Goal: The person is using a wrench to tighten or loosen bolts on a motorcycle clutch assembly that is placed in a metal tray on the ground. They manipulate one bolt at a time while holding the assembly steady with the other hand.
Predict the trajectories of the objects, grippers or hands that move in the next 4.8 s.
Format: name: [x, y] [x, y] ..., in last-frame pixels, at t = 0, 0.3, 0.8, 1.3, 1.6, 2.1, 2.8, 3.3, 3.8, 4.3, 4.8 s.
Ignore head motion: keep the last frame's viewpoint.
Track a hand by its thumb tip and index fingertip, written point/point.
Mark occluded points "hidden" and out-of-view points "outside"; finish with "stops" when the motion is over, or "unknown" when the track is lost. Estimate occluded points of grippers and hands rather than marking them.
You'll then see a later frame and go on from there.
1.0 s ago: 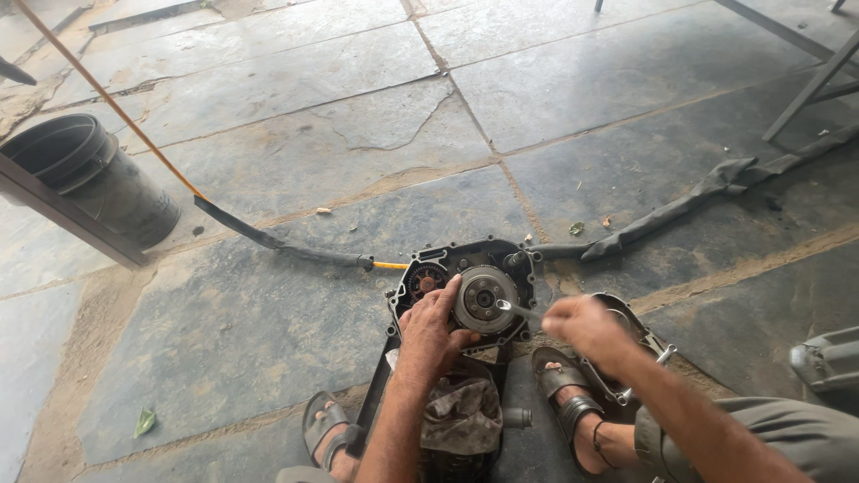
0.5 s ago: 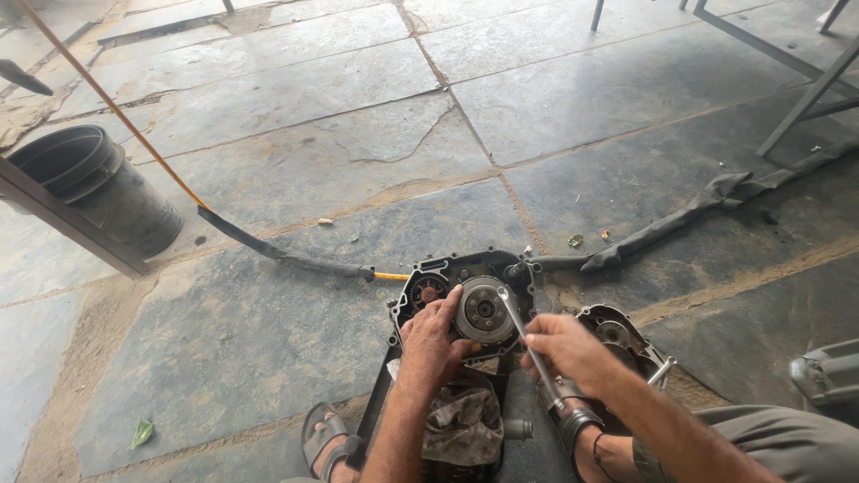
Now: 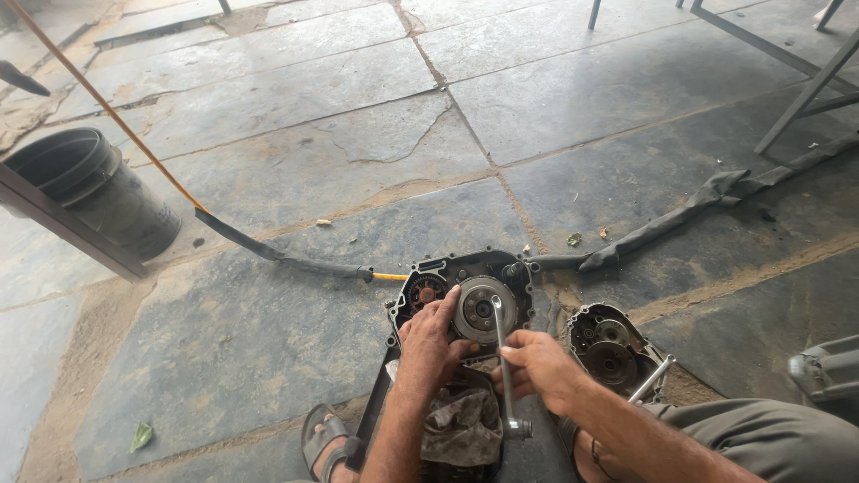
silver ring wrench: [505, 362] [558, 303] [517, 338] [485, 357] [546, 297] [496, 362] [535, 296] [496, 379] [521, 354] [527, 372] [485, 393]
right hand: [507, 348]/[498, 356] [549, 303]/[548, 303] [517, 327]/[513, 331] [490, 345]/[481, 349] [538, 294]/[539, 294] [493, 349]/[488, 357] [521, 293]/[524, 291] [497, 367]/[493, 373] [518, 351]/[513, 357] [526, 362]/[522, 371] [492, 379]/[481, 383]

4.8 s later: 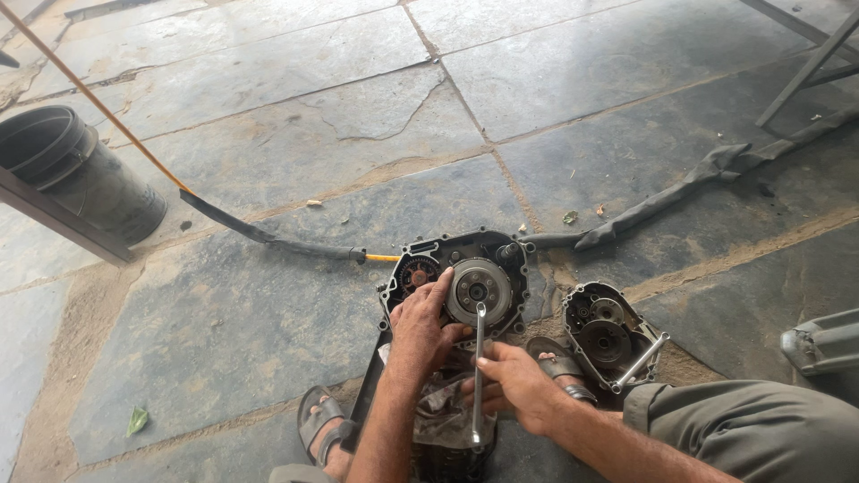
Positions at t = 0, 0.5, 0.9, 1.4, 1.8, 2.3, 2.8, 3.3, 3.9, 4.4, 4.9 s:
silver ring wrench: [478, 373] [544, 296] [482, 369] [496, 366] [517, 355] [538, 311] [485, 341] [554, 279] [481, 338] [537, 275] [589, 251]
left hand: [470, 336]/[449, 272] [468, 336]/[448, 271] [468, 335]/[447, 273] [469, 337]/[447, 272] [467, 336]/[445, 271] [470, 333]/[450, 269] [469, 331]/[449, 269] [468, 331]/[448, 267] [469, 330]/[449, 268] [468, 332]/[450, 267] [439, 328]/[403, 247]
right hand: [485, 359]/[474, 363] [539, 297]/[533, 292] [482, 359]/[476, 362] [497, 355]/[490, 362] [513, 346]/[507, 355] [541, 304]/[534, 314] [489, 327]/[480, 332] [543, 276]/[542, 275] [482, 320]/[473, 326] [528, 277]/[527, 278] [591, 257]/[585, 263]

